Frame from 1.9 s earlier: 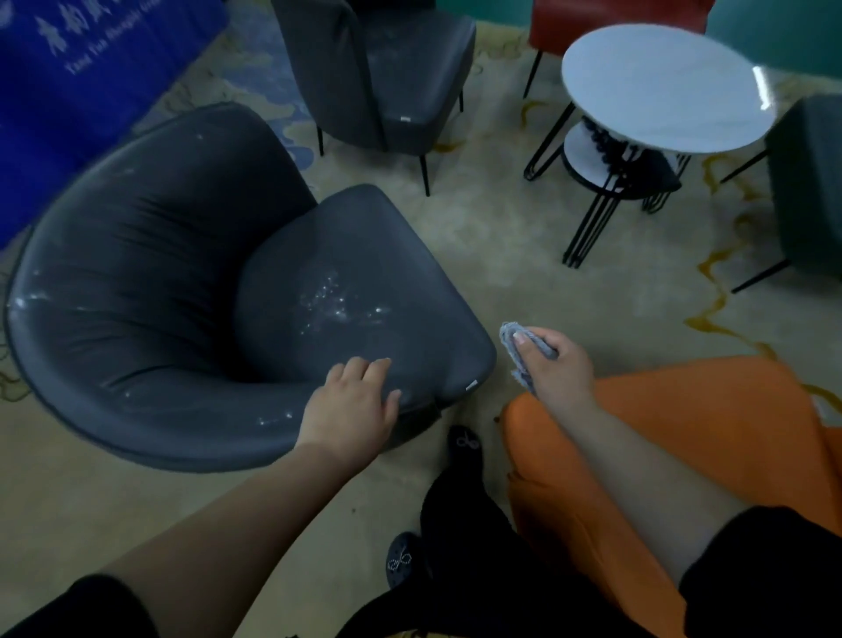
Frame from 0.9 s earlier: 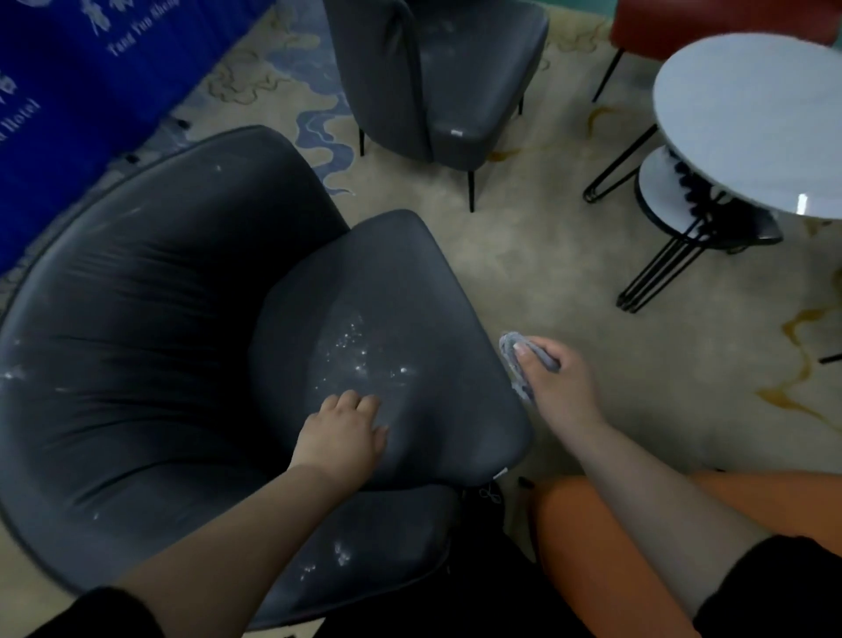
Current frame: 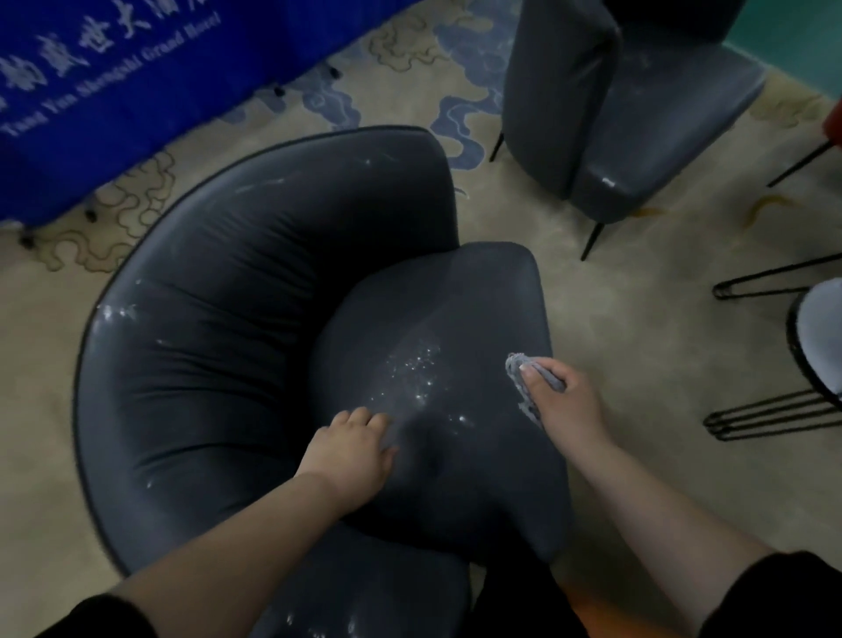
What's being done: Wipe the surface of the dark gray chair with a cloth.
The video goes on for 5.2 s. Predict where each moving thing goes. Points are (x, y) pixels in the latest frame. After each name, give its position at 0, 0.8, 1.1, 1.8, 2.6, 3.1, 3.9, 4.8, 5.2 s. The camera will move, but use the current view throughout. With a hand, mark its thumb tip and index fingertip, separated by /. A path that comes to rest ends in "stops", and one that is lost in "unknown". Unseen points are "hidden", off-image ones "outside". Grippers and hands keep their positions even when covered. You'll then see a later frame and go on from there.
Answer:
small gray cloth: (528, 379) (514, 338) (510, 339) (491, 332) (425, 384) (418, 371) (366, 398) (376, 356) (383, 351)
left hand: (397, 440)/(390, 410) (420, 439)/(399, 426) (424, 442)/(402, 436) (418, 425)/(385, 418) (447, 435)/(393, 427) stops
right hand: (520, 365)/(515, 365) (507, 329)/(502, 327) (501, 331)/(497, 331) (483, 328)/(481, 329) (431, 392)/(416, 385) (432, 376)/(417, 374) (377, 401)/(359, 395) (384, 359)/(376, 357) (394, 348)/(381, 351)

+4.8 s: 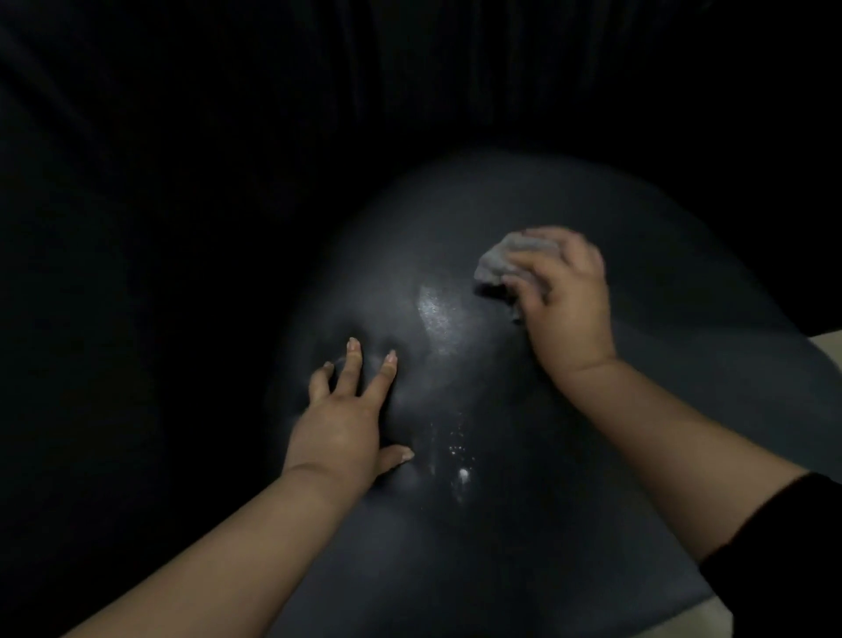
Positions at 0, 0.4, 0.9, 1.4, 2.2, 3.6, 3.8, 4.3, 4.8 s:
small gray cloth: (510, 262) (526, 271) (511, 295) (567, 310) (518, 379) (370, 380) (393, 318) (399, 415) (422, 481)
left hand: (415, 446)/(395, 345) (415, 448)/(396, 346) (417, 446)/(394, 345) (418, 445)/(395, 345) (411, 452)/(391, 347) (382, 487)/(326, 378) (386, 484)/(327, 385) (390, 506)/(331, 411) (397, 512)/(353, 426)
right hand: (510, 280)/(509, 262) (540, 291)/(524, 267) (544, 321)/(519, 297) (592, 342)/(564, 313) (538, 400)/(514, 372) (381, 404)/(360, 386) (411, 329)/(389, 308) (423, 419)/(396, 412) (432, 520)/(409, 494)

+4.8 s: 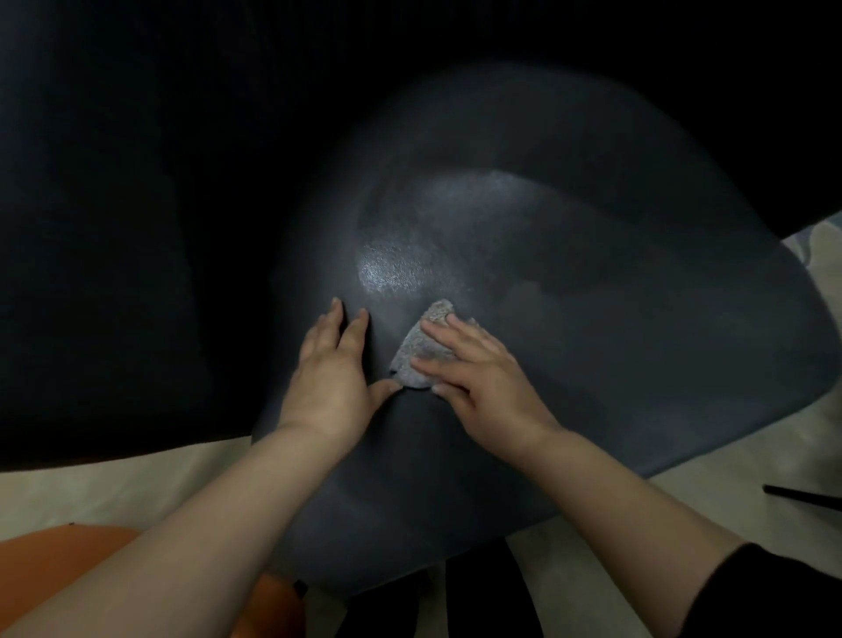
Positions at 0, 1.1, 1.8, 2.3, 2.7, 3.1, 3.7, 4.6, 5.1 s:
small gray cloth: (425, 346) (518, 260) (433, 159) (283, 242) (298, 201) (395, 121) (530, 129) (361, 245) (437, 303)
left hand: (401, 376)/(360, 301) (344, 365)/(358, 310) (284, 351)/(303, 298) (271, 307)/(263, 251) (301, 290)/(288, 244) (384, 267)/(341, 218) (391, 274)/(344, 224) (304, 346)/(293, 282) (306, 373)/(304, 304)
right hand: (434, 381)/(413, 358) (533, 293)/(508, 264) (438, 171)/(443, 138) (287, 256)/(271, 250) (308, 205)/(288, 196) (426, 139)/(389, 115) (530, 147)/(525, 133) (350, 260)/(351, 240) (431, 324)/(431, 309)

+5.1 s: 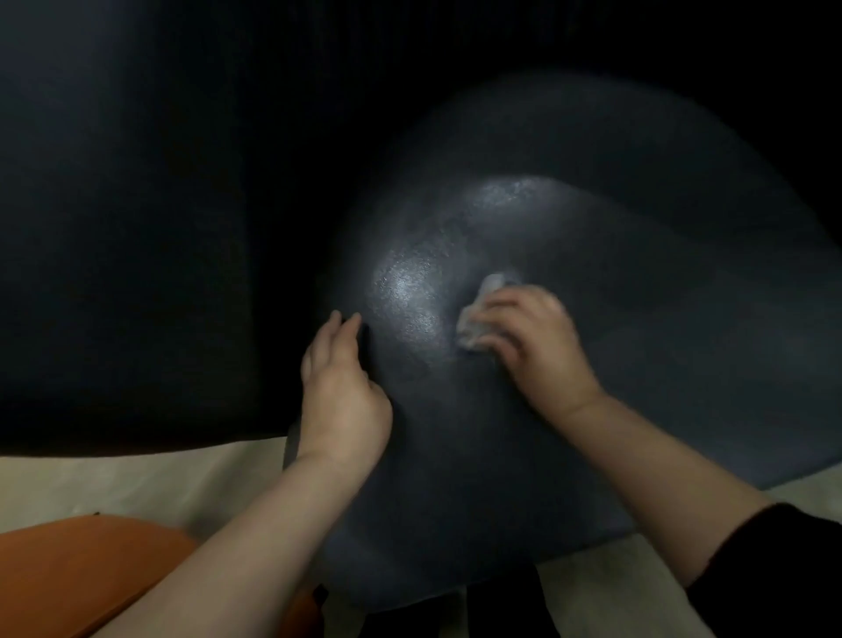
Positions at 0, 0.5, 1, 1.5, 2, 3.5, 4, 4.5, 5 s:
small gray cloth: (484, 313) (506, 334) (645, 323) (813, 262) outside hidden hidden outside outside
left hand: (348, 378)/(350, 308) (403, 386)/(410, 322) (431, 394)/(430, 330) (401, 392)/(407, 312) (419, 276)/(437, 209) outside outside outside outside
right hand: (477, 334)/(477, 319) (501, 357)/(502, 340) (636, 320)/(634, 304) (795, 251)/(812, 216) outside unknown

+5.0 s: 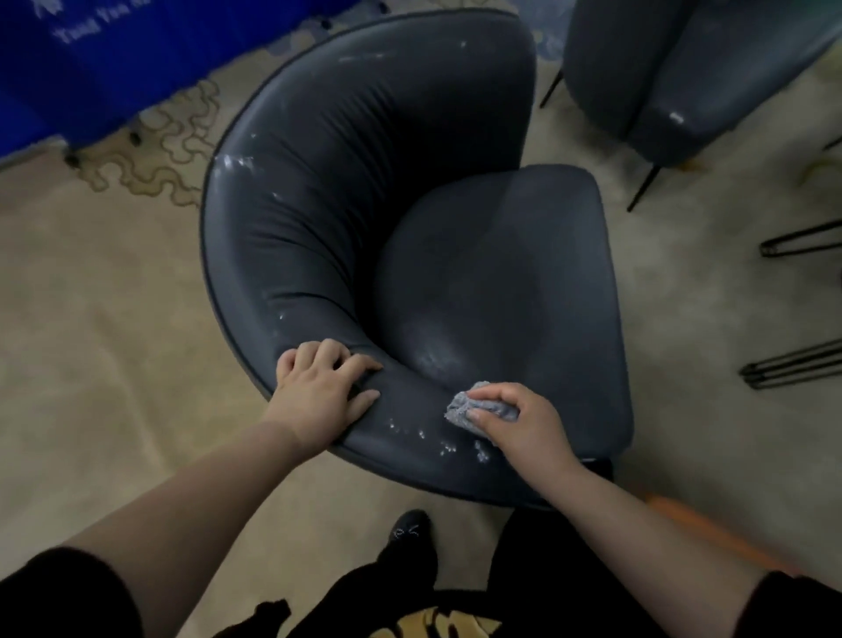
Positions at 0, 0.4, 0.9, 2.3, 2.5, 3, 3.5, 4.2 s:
small gray cloth: (476, 410) (513, 415) (464, 441) (423, 425) (429, 424) (438, 425) (480, 442) (496, 443)
left hand: (378, 389)/(374, 361) (378, 387)/(374, 363) (376, 385)/(374, 361) (373, 383)/(380, 355) (369, 388)/(384, 352) (332, 432)/(377, 361) stops
right hand: (469, 414)/(467, 400) (512, 408)/(508, 402) (462, 445)/(453, 423) (412, 436)/(410, 419) (413, 426)/(415, 413) (422, 429)/(423, 415) (470, 452)/(472, 432) (493, 449)/(492, 432)

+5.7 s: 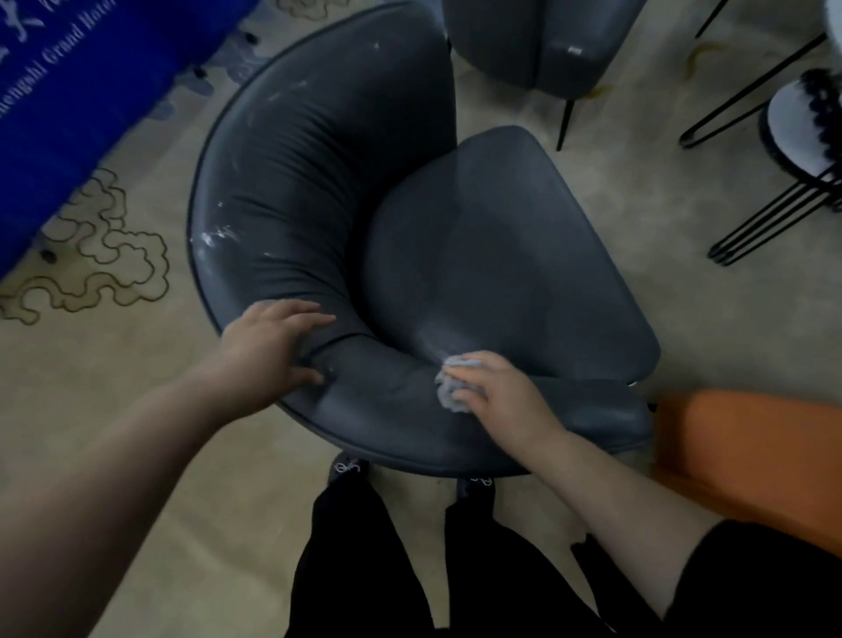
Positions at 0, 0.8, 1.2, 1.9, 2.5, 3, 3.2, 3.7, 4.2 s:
small gray cloth: (458, 384) (384, 353) (340, 344) (379, 348) (295, 267) (257, 223) (275, 232) (224, 201) (236, 221)
left hand: (323, 378)/(335, 310) (270, 383)/(300, 311) (273, 381)/(300, 311) (273, 366)/(309, 304) (196, 199)/(243, 164) (214, 207)/(254, 173) (218, 208)/(258, 174) (218, 198)/(257, 173) (218, 207)/(257, 174)
right hand: (458, 389)/(447, 371) (375, 361)/(370, 345) (332, 358)/(330, 330) (374, 359)/(368, 342) (293, 269)/(301, 251) (250, 228)/(260, 212) (267, 234)/(284, 220) (205, 212)/(225, 193) (226, 220)/(237, 222)

